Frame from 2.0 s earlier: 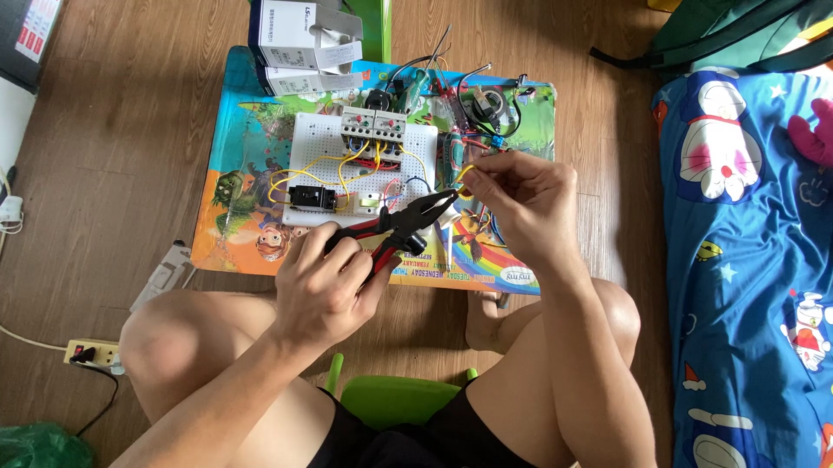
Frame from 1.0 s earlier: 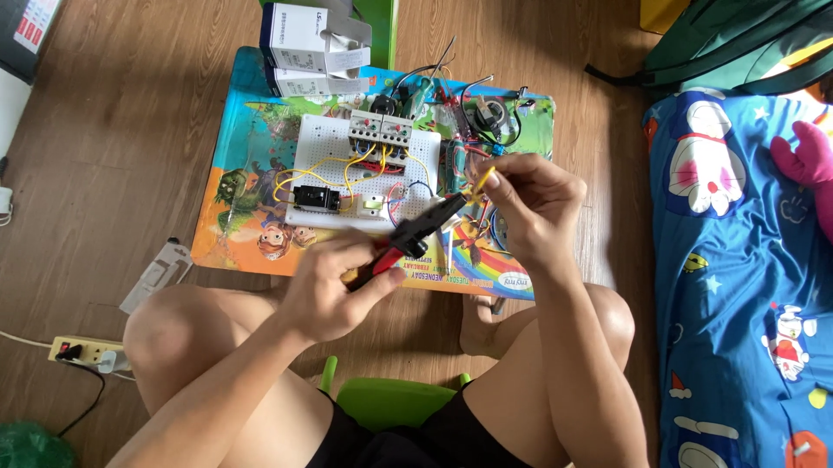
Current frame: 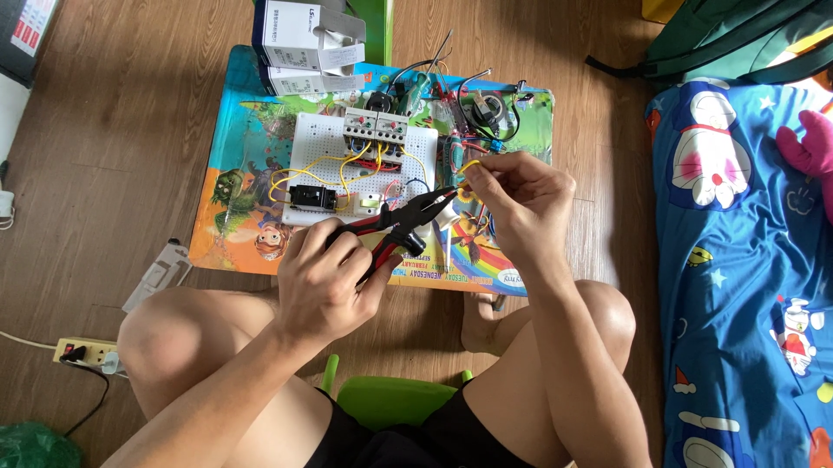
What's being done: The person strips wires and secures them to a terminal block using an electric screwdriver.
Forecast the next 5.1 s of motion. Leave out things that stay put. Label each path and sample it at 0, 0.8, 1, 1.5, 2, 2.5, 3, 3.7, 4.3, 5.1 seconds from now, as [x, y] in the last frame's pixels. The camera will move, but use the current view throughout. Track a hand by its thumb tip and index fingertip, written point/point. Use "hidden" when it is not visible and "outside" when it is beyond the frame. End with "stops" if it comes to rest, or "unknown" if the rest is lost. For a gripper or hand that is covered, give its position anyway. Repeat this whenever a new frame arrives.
red and black pliers: [401, 221] [408, 235] [410, 243] [397, 217] [403, 218] [402, 215] [401, 216] [396, 232] [284, 190] [257, 185]
short yellow wire: [467, 165] [465, 171] [474, 177] [474, 160] [471, 160] [471, 160] [466, 162] [469, 166] [467, 166] [453, 176]
left hand: [398, 254]/[366, 268] [405, 272]/[370, 303] [391, 272]/[358, 305] [389, 253]/[359, 269] [394, 250]/[363, 270] [393, 246]/[362, 268] [396, 247]/[364, 270] [389, 258]/[361, 283] [288, 210]/[282, 232] [272, 217]/[251, 213]
right hand: [472, 167]/[473, 163] [468, 172]/[466, 164] [471, 175]/[471, 168] [478, 162]/[481, 162] [473, 165]/[478, 161] [474, 166]/[480, 162] [468, 166]/[474, 160] [472, 163]/[469, 157] [462, 177]/[467, 169] [450, 185]/[457, 181]

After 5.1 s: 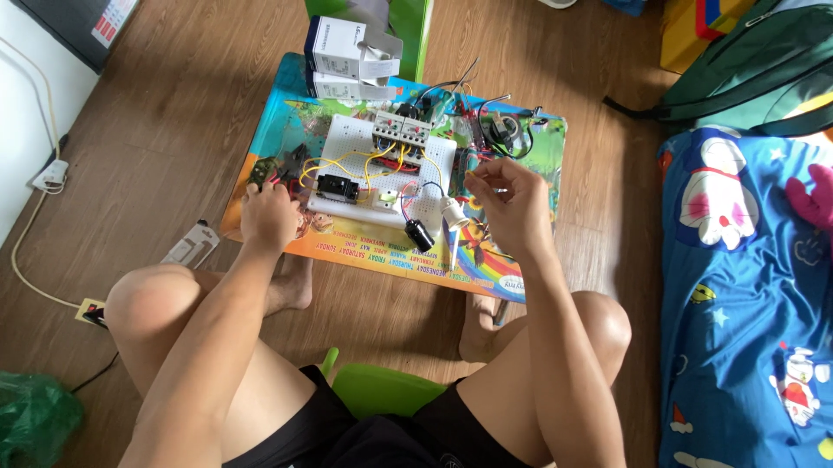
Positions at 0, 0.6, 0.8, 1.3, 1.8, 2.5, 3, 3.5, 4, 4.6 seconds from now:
short yellow wire: [471, 174] [453, 189] [434, 202] [397, 208] [388, 193] [394, 189] hidden hidden hidden hidden
green and grey screwdriver: [459, 175] [459, 175] [459, 175] [459, 175] [459, 175] [481, 163] [552, 146] [479, 83] [430, 34] [420, 53]
left hand: [298, 206]/[279, 201] [301, 209]/[289, 213] [336, 195]/[328, 184] [404, 220]/[408, 218] [385, 198]/[390, 202] [386, 188]/[392, 197] [362, 177]/[368, 181] [402, 138]/[400, 144] [383, 153]/[376, 160] [383, 148]/[377, 160]
right hand: [467, 181]/[474, 179] [458, 197]/[454, 189] [432, 205]/[433, 200] [404, 213]/[402, 209] [421, 194]/[413, 176] [473, 179]/[492, 166] [546, 149]/[604, 103] [491, 93]/[535, 16] [440, 49]/outside [433, 64]/outside

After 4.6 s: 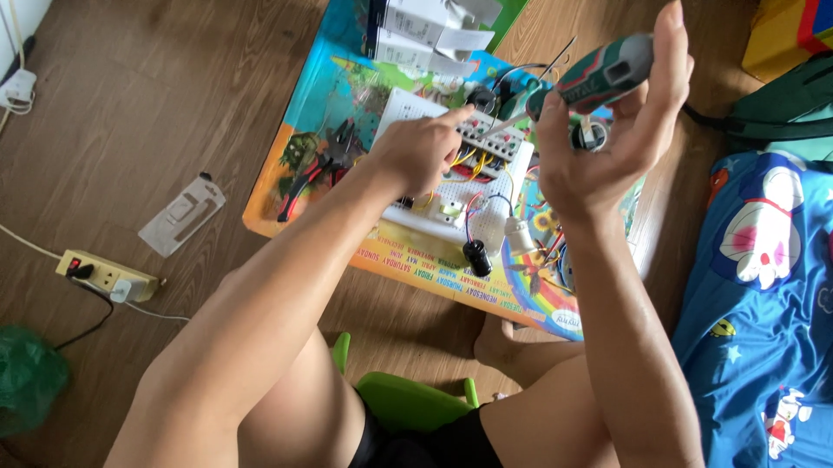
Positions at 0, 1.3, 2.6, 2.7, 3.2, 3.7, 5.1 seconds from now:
green and grey screwdriver: [562, 94] [534, 93] [533, 87] [530, 89] [547, 99] [539, 100] [509, 107]
right hand: [557, 94]/[670, 27] [543, 55]/[602, 20] [522, 50]/[586, 30] [517, 45]/[581, 29] [516, 53]/[584, 36] [517, 54]/[576, 35] [518, 39]/[524, 19]

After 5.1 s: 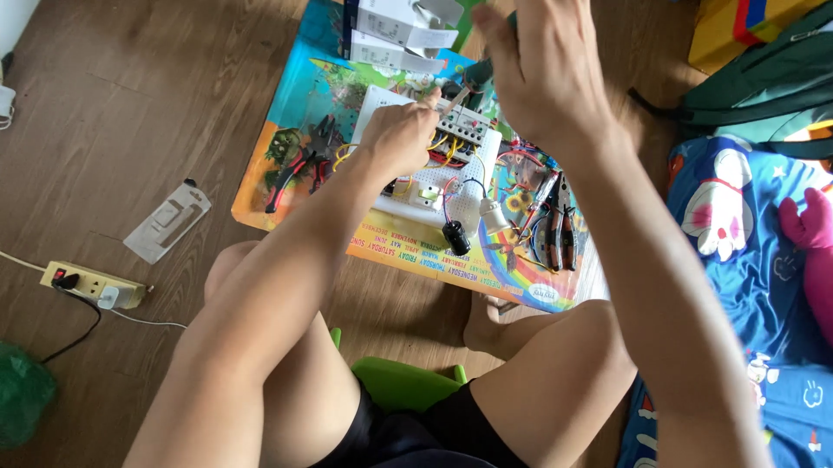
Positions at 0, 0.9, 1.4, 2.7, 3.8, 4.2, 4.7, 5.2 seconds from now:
green and grey screwdriver: [482, 72] [506, 74] [504, 77] [493, 79] [494, 77] [502, 71] [492, 73] [495, 72]
left hand: [414, 134]/[414, 140] [426, 136]/[432, 124] [433, 149]/[423, 119] [432, 149]/[433, 140] [432, 148]/[426, 144] [427, 141]/[421, 141] stops
right hand: [485, 16]/outside [486, 64]/[535, 22] [491, 70]/[533, 29] [493, 72]/[531, 31] [494, 62]/[526, 19] [518, 67]/[527, 23] [507, 56]/[525, 20] [492, 53]/[519, 19]

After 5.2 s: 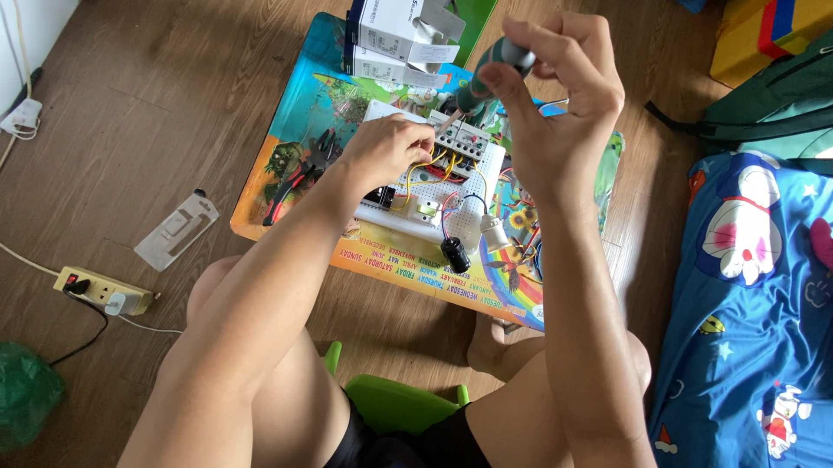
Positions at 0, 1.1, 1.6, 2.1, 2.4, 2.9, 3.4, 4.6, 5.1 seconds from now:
right hand: [475, 67]/[501, 32] [474, 69]/[502, 34] [499, 80]/[490, 21] [492, 72]/[511, 14] [477, 77]/[488, 25] [498, 72]/outside [467, 78]/[497, 48] [503, 70]/[498, 15] [464, 72]/[488, 36]

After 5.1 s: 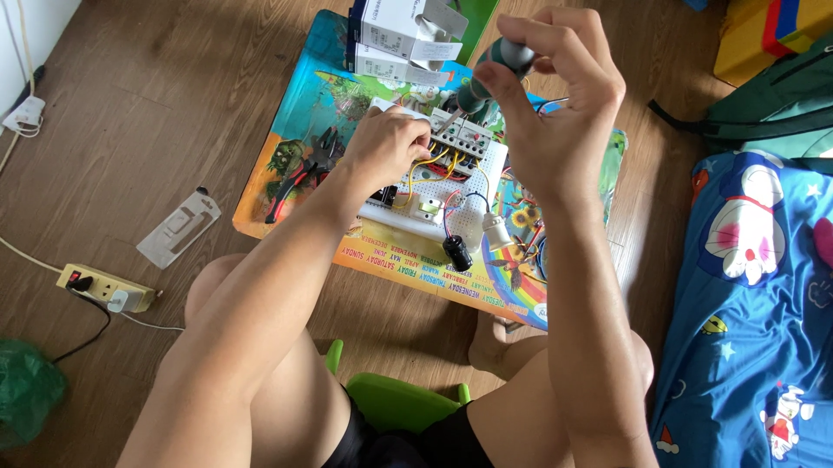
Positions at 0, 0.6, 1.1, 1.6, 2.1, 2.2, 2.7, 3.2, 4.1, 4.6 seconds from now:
green and grey screwdriver: [479, 88] [477, 83] [475, 83] [472, 83] [476, 82] [472, 77] [473, 79] [459, 83] [471, 81] [470, 77]
left hand: [428, 151]/[418, 149] [430, 148]/[421, 147] [430, 148]/[430, 102] [425, 149]/[443, 109] [423, 149]/[441, 116] [422, 150]/[444, 115] [422, 150]/[438, 121] [421, 152]/[431, 128] [419, 151]/[434, 125] [421, 147]/[438, 121]
right hand: [470, 69]/[496, 33] [499, 80]/[491, 14] [498, 84]/[491, 16] [473, 75]/[489, 9] [472, 55]/[493, 6] [481, 74]/[480, 8] [435, 62]/[479, 15] [471, 92]/[465, 16] [472, 86]/[481, 16] [443, 60]/[501, 5]

